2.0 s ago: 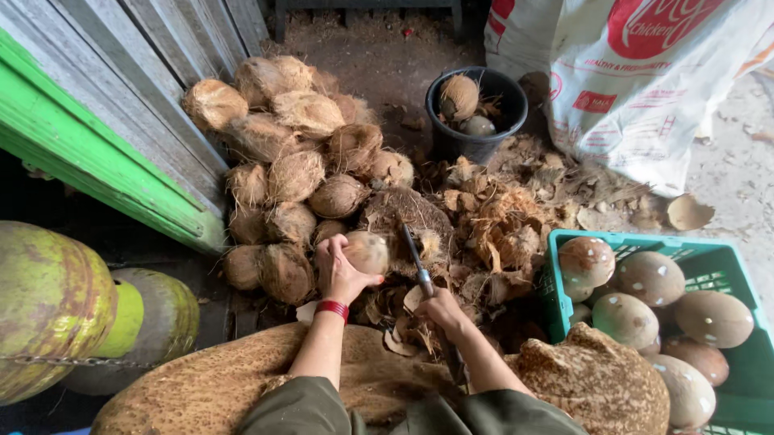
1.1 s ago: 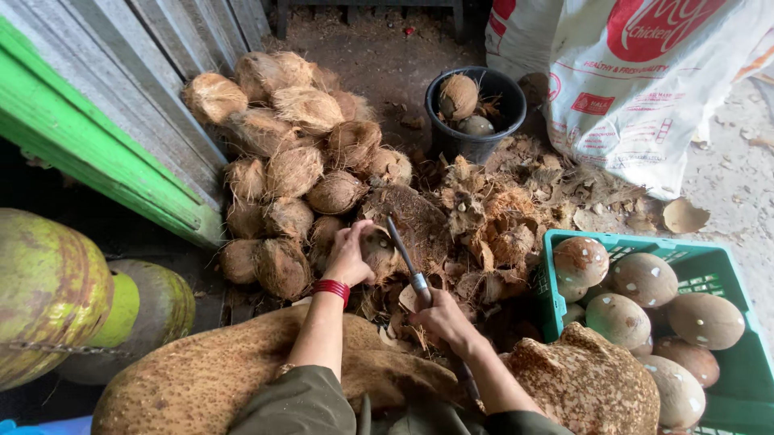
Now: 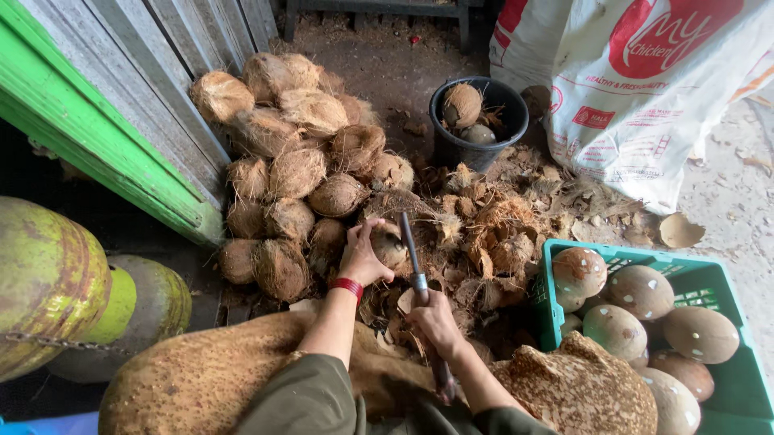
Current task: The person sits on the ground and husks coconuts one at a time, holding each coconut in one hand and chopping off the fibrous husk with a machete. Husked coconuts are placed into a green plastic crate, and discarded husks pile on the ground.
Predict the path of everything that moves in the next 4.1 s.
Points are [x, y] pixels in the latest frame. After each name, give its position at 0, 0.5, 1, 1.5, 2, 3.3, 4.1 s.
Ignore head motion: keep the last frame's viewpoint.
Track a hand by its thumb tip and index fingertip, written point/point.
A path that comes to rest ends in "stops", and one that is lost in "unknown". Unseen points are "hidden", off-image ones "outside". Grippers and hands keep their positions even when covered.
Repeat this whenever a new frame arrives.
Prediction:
machete: [418, 279] [416, 279] [414, 280] [451, 233] [468, 217] [425, 283] [433, 282]
left hand: [393, 277]/[380, 220] [385, 280]/[379, 224] [387, 276]/[380, 218] [390, 270]/[370, 219] [387, 271]/[371, 219] [381, 276]/[371, 222] [381, 272]/[365, 217]
right hand: [406, 313]/[412, 310] [404, 311]/[408, 307] [405, 315]/[408, 310] [428, 283]/[435, 283] [441, 276]/[446, 277] [412, 308]/[416, 305] [417, 306]/[424, 306]

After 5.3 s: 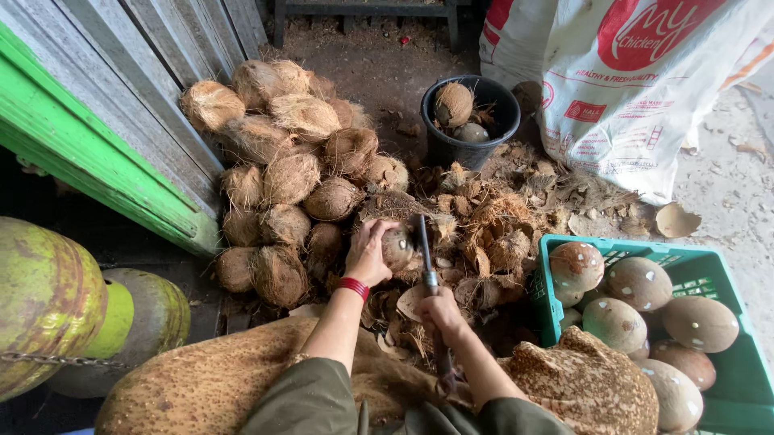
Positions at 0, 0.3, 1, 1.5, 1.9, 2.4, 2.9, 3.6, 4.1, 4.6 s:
coconut with chipped shell: [394, 249] [384, 246] [371, 253] [371, 255] [374, 254] [367, 257] stops
machete: [429, 279] [411, 287] [419, 255] [399, 284] [403, 283] [417, 246] [414, 262] [413, 262] [409, 267] [406, 260]
left hand: [389, 274]/[392, 225] [397, 274]/[376, 225] [379, 281]/[366, 231] [390, 281]/[365, 231] [389, 277]/[367, 234] [377, 285]/[361, 235] [382, 281]/[361, 232] stops
right hand: [417, 309]/[419, 303] [401, 321]/[412, 314] [407, 290]/[418, 291] [393, 312]/[397, 307] [404, 305]/[400, 301] [402, 284]/[409, 288] [405, 297]/[413, 296] [397, 294]/[402, 291] stops

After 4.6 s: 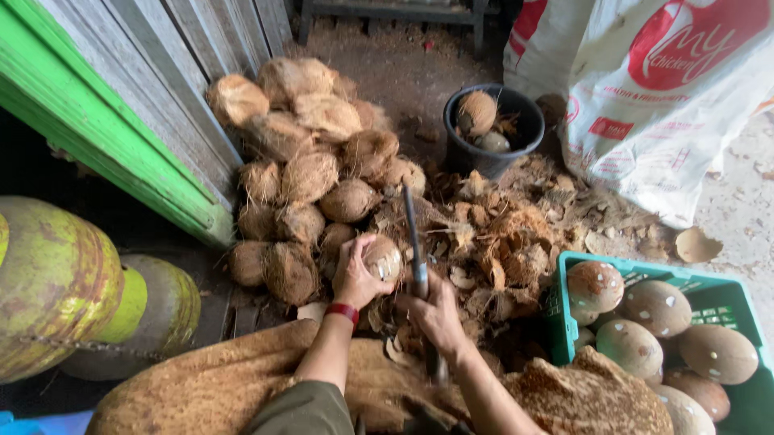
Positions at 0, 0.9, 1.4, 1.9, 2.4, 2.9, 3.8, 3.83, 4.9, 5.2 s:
machete: [418, 266] [446, 252] [423, 259] [428, 264] [416, 284] [421, 297] [418, 260] [416, 259] [414, 266] [445, 287]
left hand: [394, 286]/[373, 236] [397, 283]/[379, 233] [403, 280]/[380, 233] [387, 291]/[360, 238] [391, 288]/[367, 237] [397, 279]/[358, 245] [386, 277]/[349, 245] [386, 278]/[349, 244] [400, 282]/[365, 233] [390, 284]/[353, 245]
right hand: [405, 302]/[411, 299] [424, 279]/[432, 284] [416, 296]/[416, 293] [417, 299]/[423, 297] [407, 314]/[407, 311] [412, 324]/[416, 317] [411, 299]/[416, 295] [411, 301]/[414, 296] [412, 299]/[411, 288] [427, 311]/[429, 306]

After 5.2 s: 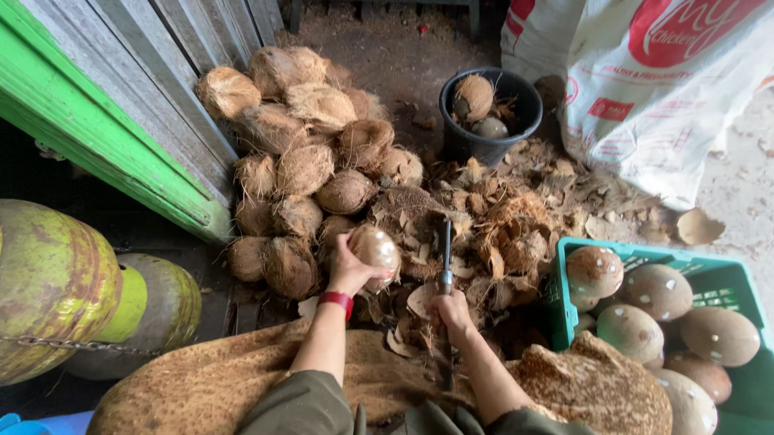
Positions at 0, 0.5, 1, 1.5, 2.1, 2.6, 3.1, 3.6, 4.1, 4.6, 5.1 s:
coconut with chipped shell: [374, 254] [386, 251] [377, 250] [384, 250] [380, 247] [387, 246] [387, 248] [390, 248] [370, 245] [387, 247] [382, 250]
machete: [445, 278] [420, 281] [428, 289] [435, 263] [447, 242] [413, 260] [433, 275] [438, 246] [438, 273] [441, 252] [425, 288]
left hand: [389, 276]/[352, 238] [400, 282]/[362, 222] [395, 279]/[356, 225] [402, 277]/[367, 222] [389, 279]/[364, 218] [398, 278]/[377, 218] [396, 276]/[382, 215] [396, 283]/[381, 219] [390, 269]/[351, 218] [401, 273]/[374, 220] [398, 274]/[367, 227]
right hand: [427, 302]/[429, 297] [406, 307]/[414, 302] [414, 313]/[419, 308] [416, 293]/[418, 290] [430, 286]/[438, 285] [412, 303]/[416, 295] [422, 311]/[430, 305] [420, 280]/[430, 286] [426, 302]/[432, 298] [427, 288]/[435, 288] [418, 315]/[424, 313]

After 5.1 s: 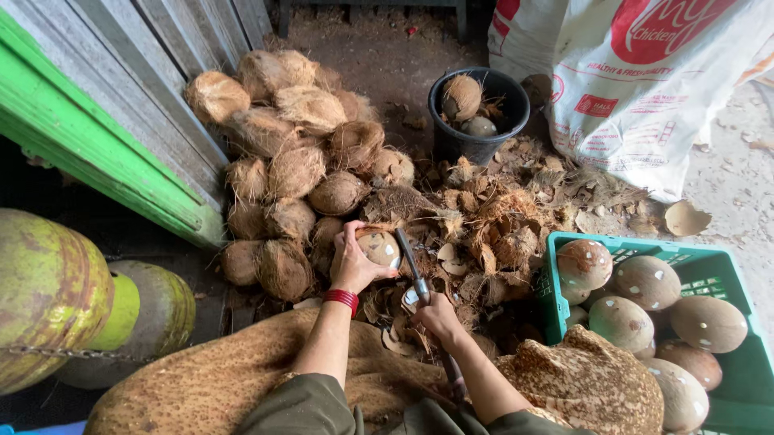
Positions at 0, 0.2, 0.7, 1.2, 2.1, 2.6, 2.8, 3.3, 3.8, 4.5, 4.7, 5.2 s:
coconut with chipped shell: [376, 250] [369, 251] [382, 248] [370, 253] [381, 255] [376, 258] [376, 258] [384, 260] [373, 259] [395, 248] [391, 249] [382, 249]
machete: [420, 286] [420, 273] [420, 283] [430, 283] [424, 256] [417, 266] [414, 283] [415, 253] [424, 285] [430, 273] [450, 242] [428, 274]
left hand: [393, 273]/[361, 227] [392, 261]/[350, 228] [398, 271]/[362, 233] [381, 279]/[354, 229] [400, 272]/[360, 226] [398, 278]/[357, 228] [393, 276]/[351, 233] [398, 279]/[370, 220] [395, 283]/[364, 228] [407, 282]/[389, 225] [407, 278]/[380, 224] [396, 276]/[377, 224]
right hand: [414, 314]/[420, 311] [407, 302]/[416, 301] [407, 311]/[412, 308] [418, 311]/[418, 305] [418, 295]/[424, 296] [409, 304]/[416, 298] [407, 306]/[408, 306] [407, 293]/[414, 292] [415, 307]/[417, 306] [418, 305]/[423, 302] [431, 286]/[435, 289] [421, 302]/[424, 301]

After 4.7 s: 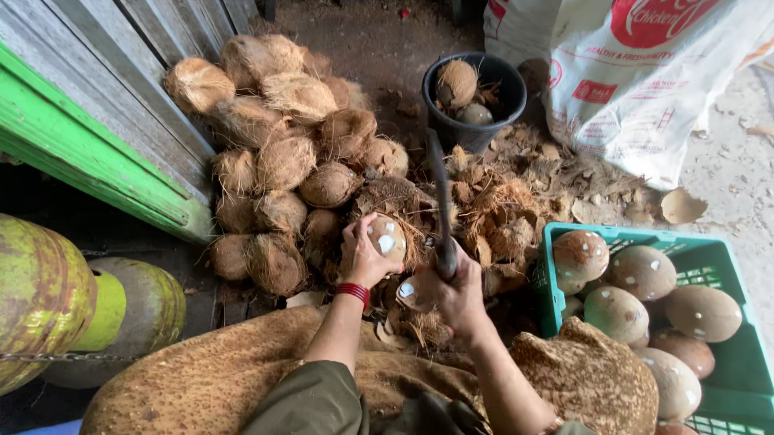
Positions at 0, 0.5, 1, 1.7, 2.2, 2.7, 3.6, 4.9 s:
coconut with chipped shell: [385, 240] [376, 240] [377, 240] [362, 240] [381, 240] [378, 238] [369, 241] [374, 236]
machete: [445, 233] [423, 265] [429, 266] [430, 272] [410, 269] [419, 236] [421, 272] [429, 272]
left hand: [402, 270]/[374, 215] [390, 268]/[371, 215] [388, 274]/[373, 217] [376, 268]/[350, 216] [395, 266]/[370, 218] [390, 264]/[373, 213] [382, 270]/[365, 215] [387, 258]/[374, 211]
right hand: [425, 279]/[429, 281] [416, 294]/[419, 292] [415, 291]/[417, 290] [413, 293]/[419, 296] [414, 283]/[413, 284] [402, 278]/[416, 279] [401, 299]/[413, 297] [411, 300]/[418, 297]

